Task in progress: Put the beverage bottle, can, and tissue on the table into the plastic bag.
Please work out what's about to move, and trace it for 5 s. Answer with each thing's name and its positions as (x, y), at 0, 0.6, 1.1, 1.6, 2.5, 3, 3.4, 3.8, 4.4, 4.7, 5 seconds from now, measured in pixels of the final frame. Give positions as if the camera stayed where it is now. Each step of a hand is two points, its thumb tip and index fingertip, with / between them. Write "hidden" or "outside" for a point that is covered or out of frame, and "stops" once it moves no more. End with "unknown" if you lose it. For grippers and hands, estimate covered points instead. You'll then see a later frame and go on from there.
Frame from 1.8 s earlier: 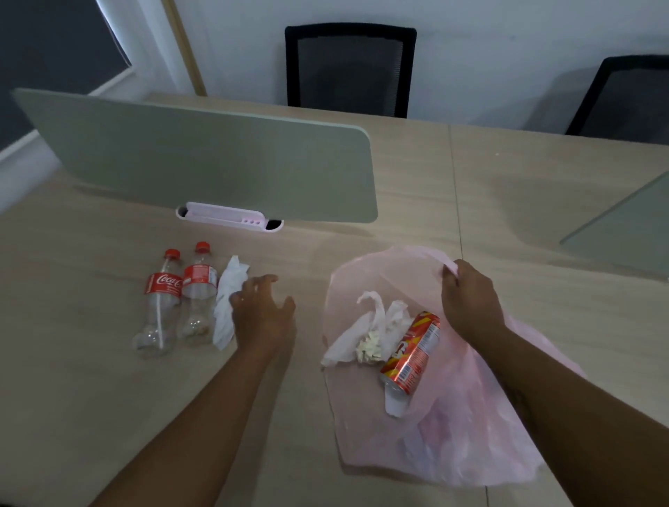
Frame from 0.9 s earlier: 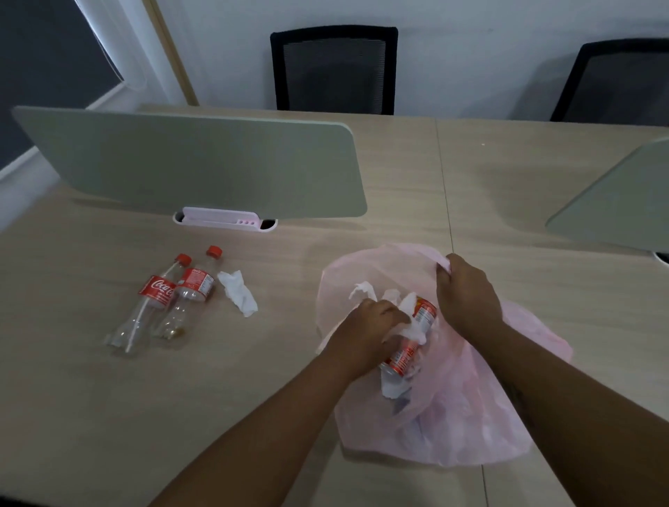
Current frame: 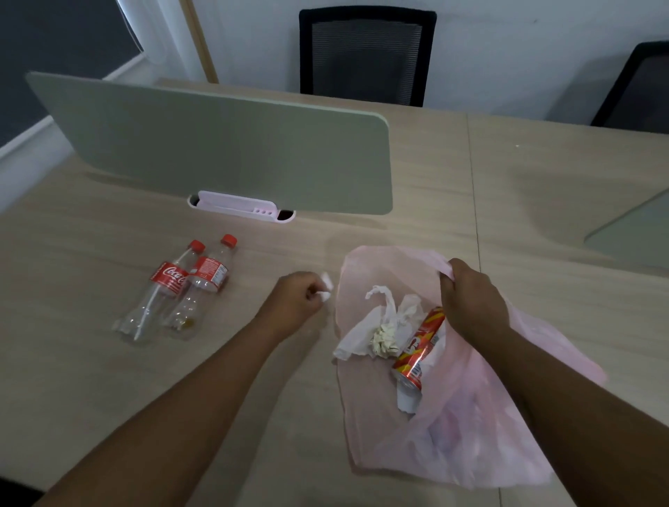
pink plastic bag: (450, 376) (442, 373) (449, 367) (464, 385) (399, 356) (423, 360) (444, 362) (465, 359) (479, 226) (446, 325) (409, 383)
empty Coca-Cola bottle: (204, 284) (211, 275) (325, 275) (421, 308) (420, 300) (420, 297) (420, 297) (420, 297) hidden hidden hidden
empty Coca-Cola bottle: (160, 291) (160, 291) (160, 291) (160, 291) (182, 290) (345, 323) (424, 362) (424, 362) hidden hidden hidden
left hand: (318, 299)/(321, 298) (234, 310)/(206, 261) (300, 316)/(307, 266) (411, 327)/(408, 291) (181, 326)/(159, 298) (307, 343)/(321, 313) (418, 338)/(404, 326) (344, 289)/(346, 297) (303, 94)/(312, 125) (255, 209)/(279, 224) (201, 316)/(214, 325)
right hand: (444, 269)/(444, 272) (415, 267)/(415, 265) (443, 251)/(443, 259) (465, 269)/(464, 276) (365, 251)/(365, 253) (421, 235)/(419, 246) (488, 248)/(479, 260) (562, 275)/(547, 284) outside (626, 188)/(582, 197) (561, 236)/(521, 238)

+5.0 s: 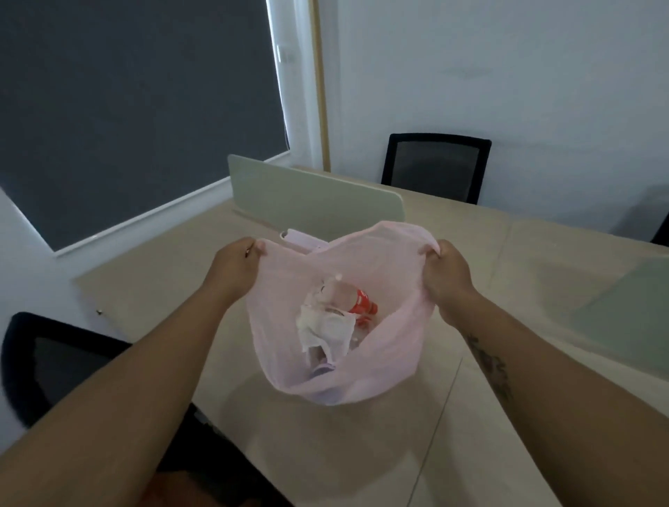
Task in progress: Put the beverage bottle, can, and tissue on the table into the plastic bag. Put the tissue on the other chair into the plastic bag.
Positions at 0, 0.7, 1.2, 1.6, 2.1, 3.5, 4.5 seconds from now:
pink plastic bag: (340, 314) (307, 378) (283, 389) (287, 383) (290, 335) (242, 329) (280, 349)
black mesh office chair: (104, 397) (100, 421) (64, 458) (50, 470) stops
crumpled white tissue: hidden hidden (132, 460) (132, 460) (132, 460) (156, 442) (271, 328)
thin twisted tissue scrap: hidden hidden (169, 442) (169, 442) (169, 442) (173, 465) (269, 369)
left hand: (256, 243)/(260, 255) (91, 416)/(90, 401) outside/(0, 424) outside (124, 460)/(121, 455) (154, 448)/(154, 446) (265, 341)/(268, 339)
right hand: (436, 250)/(420, 251) (296, 371)/(295, 359) (229, 418)/(244, 389) (231, 417)/(237, 387) (243, 389)/(241, 367) (213, 352)/(214, 347) (334, 325)/(326, 324)

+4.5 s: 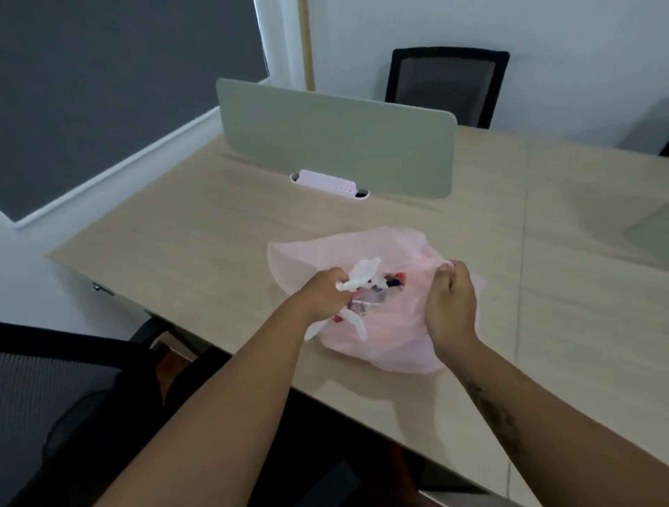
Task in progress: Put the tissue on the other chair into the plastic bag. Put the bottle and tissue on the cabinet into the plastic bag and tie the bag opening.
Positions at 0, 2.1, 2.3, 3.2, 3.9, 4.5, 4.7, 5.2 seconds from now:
pink plastic bag: (382, 298) (409, 326) (403, 333) (419, 349) (492, 353) outside hidden hidden
black mesh office chair: (125, 418) (145, 475) (162, 498) (212, 490) outside outside outside hidden
left hand: (347, 293)/(349, 290) outside outside (211, 487)/(147, 505) (291, 333)/(292, 338) unknown
right hand: (448, 265)/(433, 264) (469, 240)/(452, 244) (453, 245)/(436, 250) (473, 243)/(451, 249) (666, 73)/(603, 109) unknown

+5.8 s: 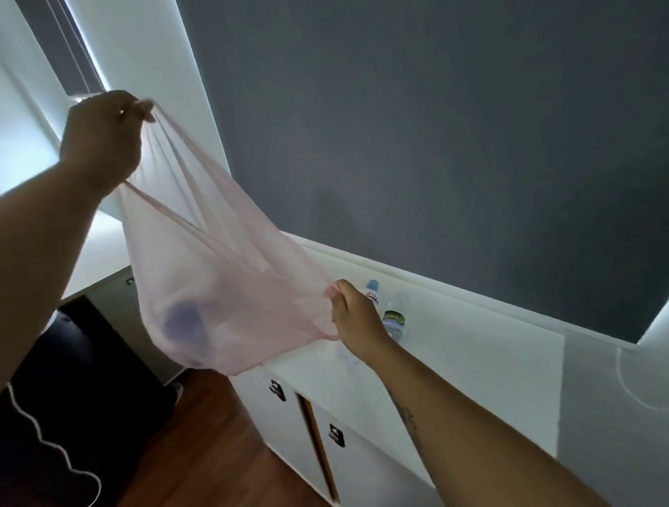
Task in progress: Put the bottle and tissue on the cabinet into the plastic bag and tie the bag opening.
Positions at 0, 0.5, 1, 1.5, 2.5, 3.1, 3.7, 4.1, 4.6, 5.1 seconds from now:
pink plastic bag: (214, 267) (269, 259) (265, 272) (253, 273) (262, 278) (246, 279) (254, 276) (259, 278) (262, 285) (252, 282)
green-label water bottle: (394, 320) (394, 320) (317, 216) (279, 274) hidden hidden (283, 314) (283, 314) (283, 314) hidden
blue-capped water bottle: (371, 298) (371, 298) (371, 298) (371, 298) (382, 281) (257, 259) (274, 259) (274, 259) (274, 259) hidden
crumpled bluish-white tissue: (350, 355) (350, 355) (350, 355) (350, 355) (350, 355) (350, 355) (350, 355) (350, 355) (358, 332) hidden
loose white tissue: hidden hidden (336, 282) (336, 282) (336, 282) (336, 282) (334, 257) (357, 291) hidden hidden
left hand: (143, 99)/(152, 121) (254, 160)/(255, 173) (260, 175)/(250, 193) (254, 175)/(244, 192) (252, 197)/(246, 216) (233, 179)/(236, 186) (234, 179)/(242, 186) (251, 192)/(255, 199) (268, 206)/(274, 212) (242, 190)/(244, 201)
right hand: (333, 290)/(325, 298) (377, 334)/(403, 307) (312, 245)/(318, 206) (275, 278)/(272, 271) (365, 302)/(367, 294) (260, 291)/(247, 272) (338, 258)/(343, 252) (364, 300)/(363, 297) (369, 346)/(376, 352) (248, 266)/(264, 240)

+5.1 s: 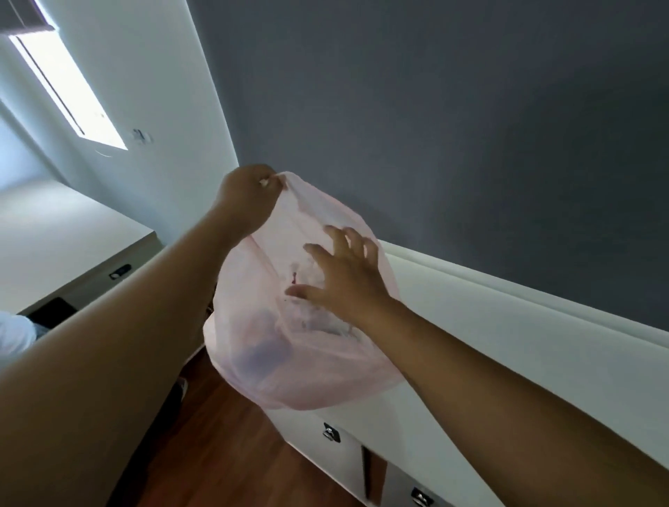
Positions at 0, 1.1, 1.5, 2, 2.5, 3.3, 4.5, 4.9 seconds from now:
pink plastic bag: (298, 308) (541, 301) (530, 295) (507, 305) (530, 323) (528, 331) (532, 325) (531, 325)
left hand: (277, 174)/(278, 189) (439, 172)/(458, 186) (430, 166)/(445, 184) (468, 205)/(480, 199) (501, 218)/(512, 217) (504, 229)/(525, 239) (564, 219)/(567, 239) (547, 216)/(546, 234)
right hand: (294, 289)/(309, 247) outside outside (668, 228)/(641, 225) outside/(648, 250) (644, 245)/(607, 254) (603, 231)/(586, 245) (562, 244)/(566, 251)

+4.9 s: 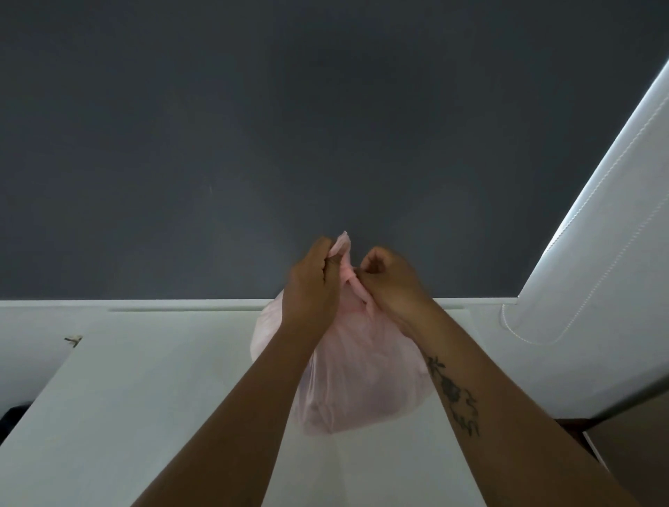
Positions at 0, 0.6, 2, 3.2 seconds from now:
pink plastic bag: (353, 361) (362, 360) (353, 376) (622, 468)
left hand: (333, 246)/(337, 266) (345, 248)/(354, 262) (310, 305)/(301, 303) (593, 423)/(567, 422)
right hand: (354, 268)/(359, 275) (349, 307)/(355, 282) (358, 328)/(362, 293) (644, 443)/(635, 433)

